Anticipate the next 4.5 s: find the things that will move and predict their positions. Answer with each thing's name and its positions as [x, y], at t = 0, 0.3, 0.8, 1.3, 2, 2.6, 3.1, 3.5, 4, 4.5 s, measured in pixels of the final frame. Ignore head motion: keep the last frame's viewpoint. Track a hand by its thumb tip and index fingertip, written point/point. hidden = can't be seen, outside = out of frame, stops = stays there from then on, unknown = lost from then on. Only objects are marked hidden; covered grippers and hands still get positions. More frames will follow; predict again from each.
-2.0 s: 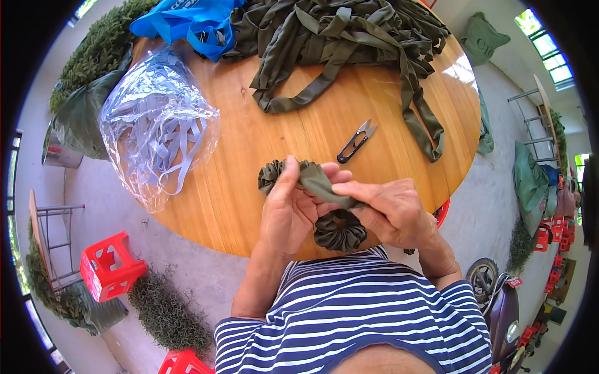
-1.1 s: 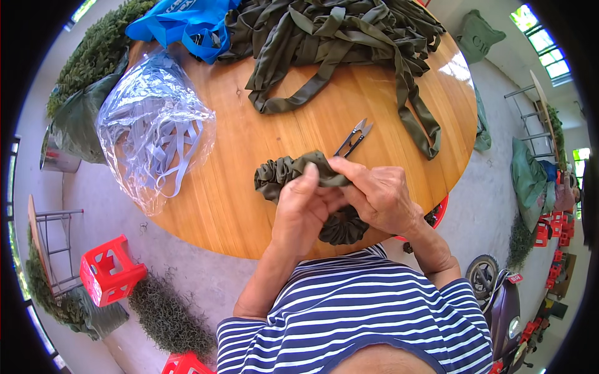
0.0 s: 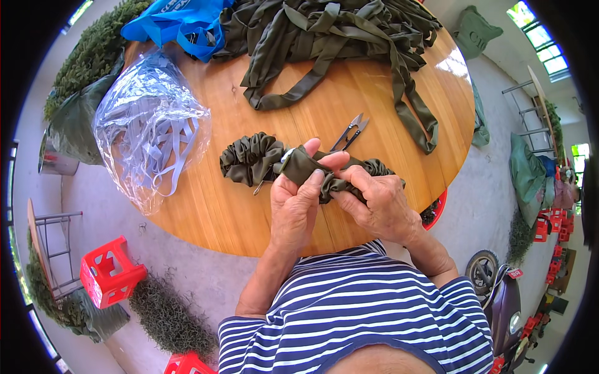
long metal threading rod: hidden hidden hidden hidden hidden hidden hidden [311, 151] [294, 126] [292, 105]
olive green scrunchie: [332, 178] [329, 173] [335, 175] [338, 170] [342, 174] [338, 177] [337, 179] [340, 175] [336, 175] [288, 210]
pale blue elastic band: [286, 155] hidden hidden hidden [297, 154] [296, 148] [297, 148] [310, 149] [311, 146] hidden
left hand: [318, 171]/[312, 139] [305, 167]/[292, 136] [279, 159]/[307, 144] [305, 162]/[335, 156] [303, 164]/[320, 153] [298, 163]/[318, 151] [297, 160]/[318, 154] [311, 163]/[328, 156] [319, 157]/[328, 158] [289, 138]/[300, 150]
right hand: [340, 193]/[343, 183] [356, 203]/[353, 184] [348, 199]/[337, 180] [348, 185]/[332, 163] [350, 201]/[335, 179] [341, 193]/[334, 176] [348, 200]/[338, 178] [335, 188]/[341, 167] [334, 196]/[341, 187] [282, 100]/[284, 127]

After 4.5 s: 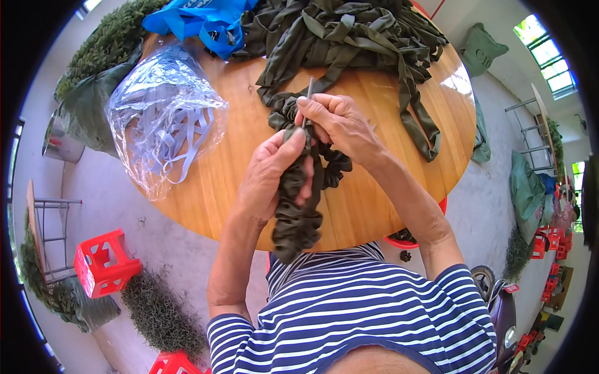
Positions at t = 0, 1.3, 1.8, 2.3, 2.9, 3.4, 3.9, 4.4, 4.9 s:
long metal threading rod: [308, 103] [335, 74] [338, 76] [365, 83] [349, 80] [307, 75] [297, 98] [314, 109] [293, 125]
olive green scrunchie: [298, 201] [276, 150] [287, 155] [297, 177] [299, 187] [290, 191] [269, 198] [259, 208] [288, 221]
olive green scrunchie: [335, 165] [335, 165] [335, 165] [335, 165] [335, 165] [335, 165] [333, 190] [339, 168] [338, 174]
pale blue elastic band: hidden hidden hidden [318, 137] [306, 151] [297, 156] [298, 163] [301, 161] [307, 176]
left hand: [303, 133]/[313, 145] [262, 175]/[262, 164] [276, 175]/[269, 173] [292, 175]/[287, 177] [297, 157]/[302, 154] [292, 158]/[301, 154] [278, 168]/[286, 167] [265, 180]/[277, 179] [293, 205]/[300, 195]
right hand: [299, 98]/[298, 123] [357, 32]/[347, 45] [362, 38]/[352, 54] [407, 42]/[395, 53] [389, 33]/[376, 47] [327, 42]/[312, 64] [312, 168]/[306, 160] [325, 156]/[322, 154] [327, 168]/[327, 163]

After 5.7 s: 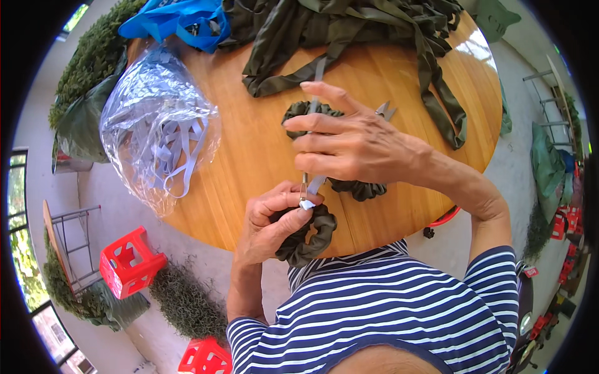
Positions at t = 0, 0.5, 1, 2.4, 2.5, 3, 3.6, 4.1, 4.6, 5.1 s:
black thread snips: [385, 114] [385, 114] [385, 114] [385, 114] [385, 114] [385, 114] [411, 150] [403, 135] [415, 167] [375, 177]
long metal threading rod: [311, 126] [384, 176] [340, 193] [378, 236] [379, 237] [387, 75] [380, 77] stops
olive green scrunchie: [306, 236] [304, 228] [322, 226] [335, 236] [341, 232] [303, 248] [318, 253] [333, 256] [337, 253] [340, 253]
pale blue elastic band: [315, 185] [311, 175] [319, 173] [333, 183] [332, 183] [318, 193] [324, 202] [330, 208] stops
left hand: [309, 210]/[317, 199] [307, 212]/[313, 194] [315, 192]/[318, 185] [334, 206]/[336, 199] [338, 208]/[339, 201] [304, 208]/[309, 204] [317, 225]/[320, 221] [333, 239]/[332, 232] [334, 240]/[335, 230] [341, 241]/[339, 232]
right hand: [321, 161]/[310, 159] [353, 196]/[356, 186] [337, 189]/[341, 205] [349, 192]/[350, 201] [347, 188]/[348, 198] [345, 79]/[346, 72] [413, 154]/[415, 138] [403, 131]/[405, 120] [424, 170]/[435, 161] [387, 181]/[375, 161]

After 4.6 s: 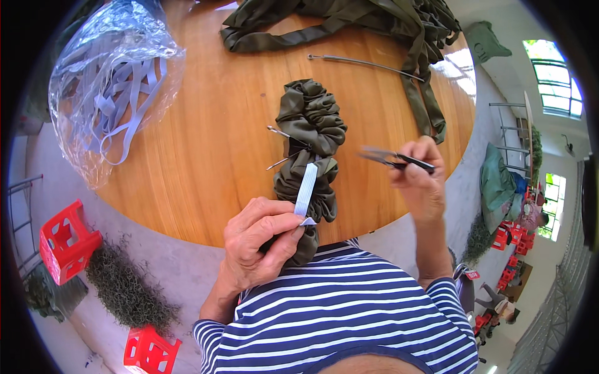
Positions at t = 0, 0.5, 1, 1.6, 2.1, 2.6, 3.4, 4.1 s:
black thread snips: [399, 160] [350, 163] [342, 205] [328, 208] [354, 196] [364, 95] stops
olive green scrunchie: [301, 245] [304, 245] [306, 245] [309, 246] [308, 246] [314, 252] [323, 259] [316, 247]
pale blue elastic band: [306, 190] [310, 192] [310, 191] [311, 192] [336, 162] stops
left hand: [297, 229]/[301, 219] [304, 231]/[306, 221] [305, 231]/[307, 220] [307, 234]/[308, 222] [304, 233]/[307, 222] [310, 240]/[315, 229] [323, 237]/[323, 230] [321, 225]/[322, 216]
right hand: [407, 164]/[417, 158] [361, 170]/[350, 147] [348, 204]/[348, 215] [334, 200]/[339, 226] [350, 188]/[351, 207] [323, 223]/[318, 209] [340, 220]/[328, 216] [324, 233]/[318, 223]

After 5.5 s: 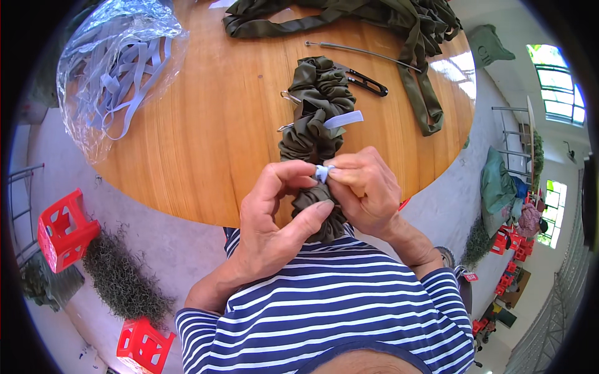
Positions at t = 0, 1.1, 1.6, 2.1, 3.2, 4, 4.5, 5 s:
black thread snips: [360, 80] [360, 80] [360, 80] [360, 80] [360, 80] [354, 76] [405, 195] [334, 175]
olive green scrunchie: [311, 138] [311, 138] [317, 159] [290, 203] [270, 227] [300, 208] [304, 219] [298, 225]
olive green scrunchie: [322, 87] [322, 87] [322, 87] [329, 170] [371, 133] [360, 150] [360, 150] [343, 143]
black binder clip: [301, 111] [301, 111] [301, 111] [308, 167] [338, 125] [325, 141] [325, 141] [299, 143]
pale blue elastic band: [343, 120] [343, 120] [337, 121] [280, 136] [319, 171] [317, 170] [322, 176] [314, 173]
left hand: [323, 200]/[312, 169] [298, 149]/[293, 144] [320, 144]/[314, 117] [301, 141]/[305, 137] [272, 227]/[275, 221] [306, 200]/[305, 194] [304, 185]/[311, 185] [291, 189]/[296, 192]
right hand: [328, 176]/[337, 174] [447, 191]/[454, 185] [331, 130]/[330, 132] [325, 177]/[306, 133] [361, 137]/[360, 120] [357, 91]/[364, 72] [413, 208]/[381, 159] [347, 184]/[320, 195]

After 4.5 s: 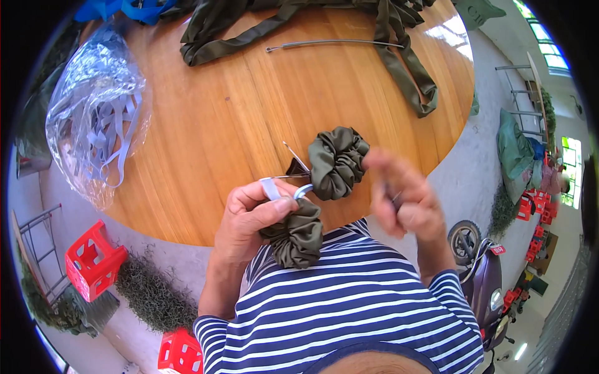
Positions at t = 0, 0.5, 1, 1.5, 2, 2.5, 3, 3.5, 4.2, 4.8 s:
black thread snips: [393, 198] [320, 183] [343, 198] [321, 206] [311, 211] [308, 217] [300, 217] [305, 217] [296, 220] [295, 219]
olive green scrunchie: [294, 234] [288, 240] [286, 250] [283, 257] [293, 264] stops
olive green scrunchie: [337, 163] [323, 149] [296, 164] stops
black binder clip: [296, 167] [278, 158] [269, 196] stops
pale blue elastic band: [301, 191] [292, 190] [295, 198] [300, 206] [301, 214] [297, 216] [294, 218] [295, 220] [289, 223] [287, 222]
left hand: [287, 202]/[296, 199] [273, 209]/[281, 209] [281, 217]/[291, 219] [285, 230]/[294, 226] [306, 238]/[310, 231] [303, 239]/[305, 232] [303, 241]/[306, 233] stops
right hand: [403, 211]/[366, 160] [333, 191]/[312, 204] [349, 188]/[334, 212] [329, 200]/[327, 226] [319, 208]/[321, 232] [316, 218]/[322, 233] [307, 218]/[314, 233] [313, 216]/[328, 246] [302, 213]/[322, 235] [303, 212]/[337, 237]

